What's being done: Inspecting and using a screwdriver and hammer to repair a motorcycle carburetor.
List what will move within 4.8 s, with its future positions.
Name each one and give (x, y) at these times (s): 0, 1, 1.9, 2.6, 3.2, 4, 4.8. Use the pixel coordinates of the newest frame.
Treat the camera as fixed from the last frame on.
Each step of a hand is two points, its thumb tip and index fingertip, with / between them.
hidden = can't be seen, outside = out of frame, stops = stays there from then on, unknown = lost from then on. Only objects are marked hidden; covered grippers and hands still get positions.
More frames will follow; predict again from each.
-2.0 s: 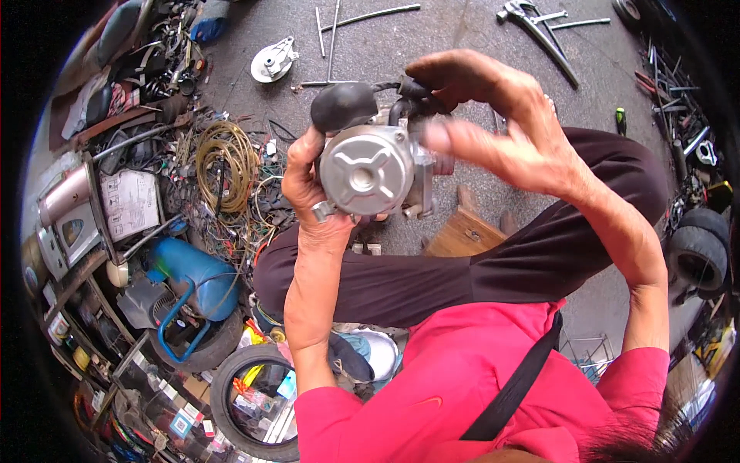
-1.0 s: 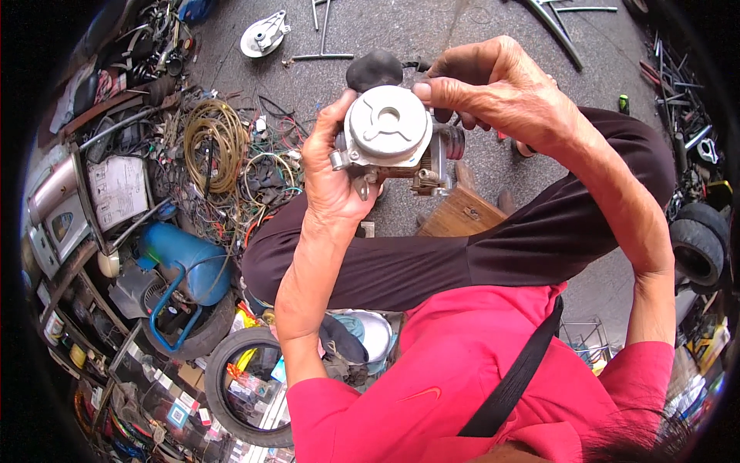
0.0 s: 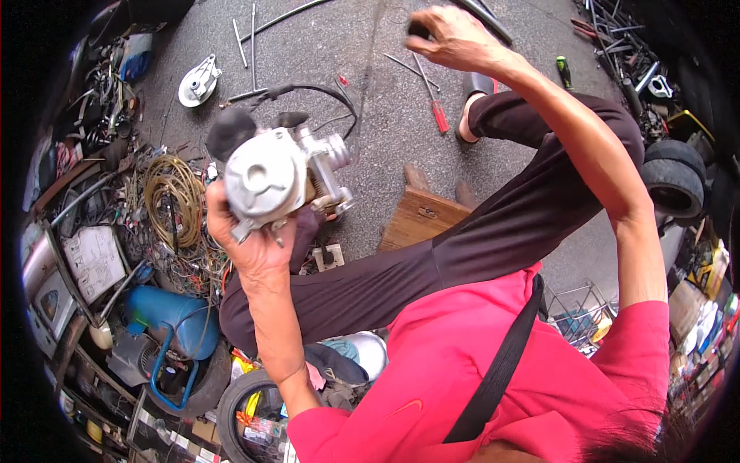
silver motorcycle carburetor: (275, 176) (372, 150) (363, 143) (370, 144) (363, 136) (372, 139) (371, 140)
long red-handled screwdriver: (431, 98) (363, 95) (387, 108) (424, 156) (416, 146) (422, 148) (423, 150)
left hand: (216, 182)/(249, 149) (352, 135)/(362, 138) (368, 140)/(358, 138) (376, 148)/(355, 139) (370, 147)/(350, 133) (379, 155)/(360, 133) (382, 157)/(362, 134)
right hand: (411, 46)/(423, 43) (371, 113)/(366, 107) (386, 124)/(396, 120) (433, 162)/(441, 155) (424, 153)/(432, 147) (429, 152)/(438, 146) (429, 155)/(439, 150)

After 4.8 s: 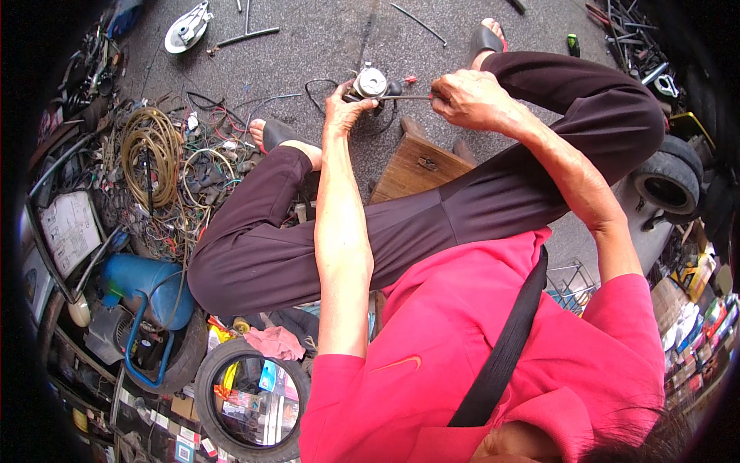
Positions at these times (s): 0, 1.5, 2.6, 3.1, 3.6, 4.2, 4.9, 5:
long red-handled screwdriver: (428, 97) (420, 105) (427, 77) (425, 74) (425, 86) (431, 85) stops
left hand: (379, 104)/(358, 81) (366, 86)/(358, 84) (371, 74)/(334, 73) (353, 79)/(346, 68) (382, 90)/(363, 71) (385, 91)/(368, 73) (385, 88)/(361, 68) (384, 89)/(360, 68)
right hand: (436, 99)/(446, 97) (432, 113)/(432, 105) (437, 88)/(440, 82) (435, 82)/(439, 77) (434, 92)/(443, 87) (437, 91)/(447, 87) stops

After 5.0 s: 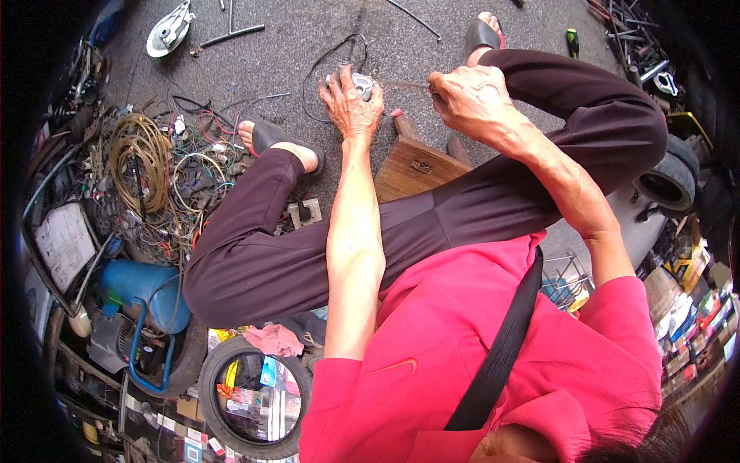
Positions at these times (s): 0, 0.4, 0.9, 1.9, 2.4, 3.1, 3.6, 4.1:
silver motorcycle carburetor: (360, 87) (360, 86) (362, 86) (362, 85) (367, 85) (365, 85) (380, 116) (383, 117)
long red-handled screwdriver: (427, 87) (425, 88) (426, 89) (426, 89) (426, 90) (433, 98) (444, 123) (447, 124)
left hand: (376, 87)/(351, 67) (377, 89)/(352, 67) (379, 90)/(353, 67) (379, 89)/(352, 66) (384, 91)/(358, 65) (384, 101)/(355, 59) (401, 132)/(369, 90) (401, 135)/(370, 91)
right hand: (437, 94)/(442, 90) (436, 97)/(441, 91) (434, 98)/(440, 91) (435, 97)/(440, 91) (436, 97)/(442, 94) (436, 102)/(453, 109) (448, 122)/(468, 128) (457, 131)/(465, 127)

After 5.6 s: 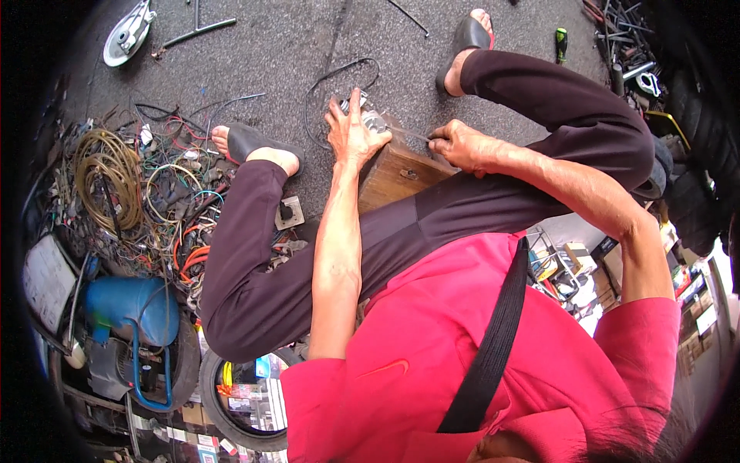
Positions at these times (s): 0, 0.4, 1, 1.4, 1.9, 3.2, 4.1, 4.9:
silver motorcycle carburetor: (369, 119) (370, 119) (366, 113) (330, 94) (311, 165) (272, 149) (278, 150) (281, 149)
long red-handled screwdriver: (427, 139) (428, 137) (432, 127) (417, 118) (631, 377) (631, 141) (583, 83) (595, 102)
left hand: (386, 136)/(357, 89) (385, 137)/(359, 90) (383, 129)/(352, 86) (349, 102)/(299, 73) (371, 192)/(266, 101) (341, 147)/(206, 122) (346, 149)/(207, 123) (349, 144)/(200, 131)
right hand: (433, 144)/(429, 142) (441, 150)/(438, 144) (439, 127)/(445, 116) (446, 105)/(468, 91) unknown

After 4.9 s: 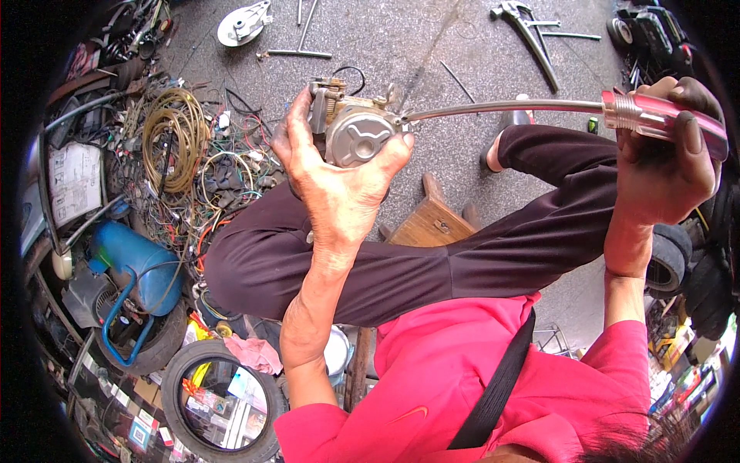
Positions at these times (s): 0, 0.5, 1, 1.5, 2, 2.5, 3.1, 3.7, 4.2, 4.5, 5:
long red-handled screwdriver: (572, 105) (567, 108) (564, 108) (563, 106) (562, 92) (537, 136) (528, 134) (530, 126) (527, 131) (529, 133) (526, 124)
left hand: (405, 143)/(308, 92) (405, 145)/(311, 93) (405, 146)/(313, 93) (407, 146)/(316, 94) (408, 148)/(318, 91) (394, 143)/(311, 96) (394, 146)/(317, 96) (393, 145)/(324, 95) (393, 147)/(320, 97) (395, 148)/(322, 99) (398, 148)/(327, 99)
right hand: (692, 127)/(664, 75) (690, 127)/(660, 75) (679, 113)/(652, 69) (633, 100)/(670, 84) (650, 80)/(650, 57) (615, 189)/(646, 95) (604, 159)/(650, 108) (600, 119)/(635, 82) (585, 157)/(630, 109) (601, 128)/(642, 84) (593, 132)/(628, 75)

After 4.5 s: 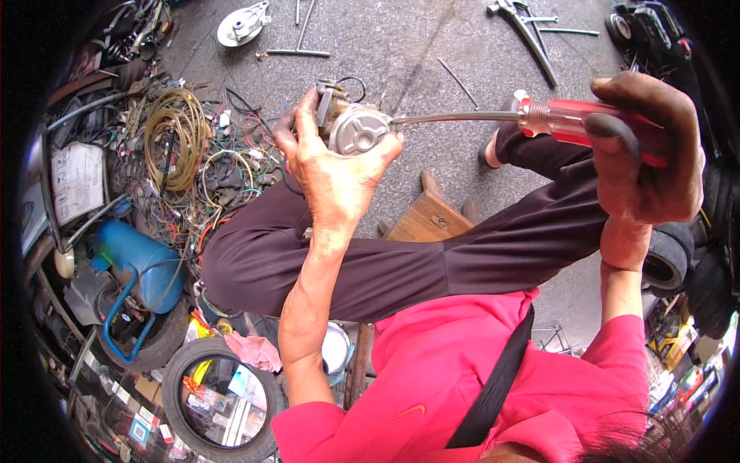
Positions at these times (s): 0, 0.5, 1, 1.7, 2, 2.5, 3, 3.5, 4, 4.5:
silver motorcycle carburetor: (356, 125) (359, 124) (361, 124) (360, 126) (365, 130) (414, 165) (399, 146) (409, 58) (402, 61) (397, 88)
long red-handled screwdriver: (512, 116) (508, 105) (510, 110) (524, 118) (569, 95) (518, 148) (497, 159) (475, 131) (471, 134) (475, 143)
left hand: (388, 141)/(315, 95) (391, 141)/(321, 95) (394, 143)/(326, 96) (397, 141)/(326, 99) (404, 143)/(338, 106) (441, 204)/(401, 98) (418, 180)/(373, 81) (453, 135)/(343, 60) (443, 113)/(340, 58) (410, 106)/(395, 81)
right hand: (588, 109)/(625, 59) (578, 112)/(609, 50) (581, 132)/(613, 62) (621, 99)/(640, 78) (677, 87)/(665, 84) (425, 110)/(433, 83) (407, 117)/(411, 136) (445, 32)/(422, 60) (434, 51)/(439, 67) (418, 99)/(438, 76)

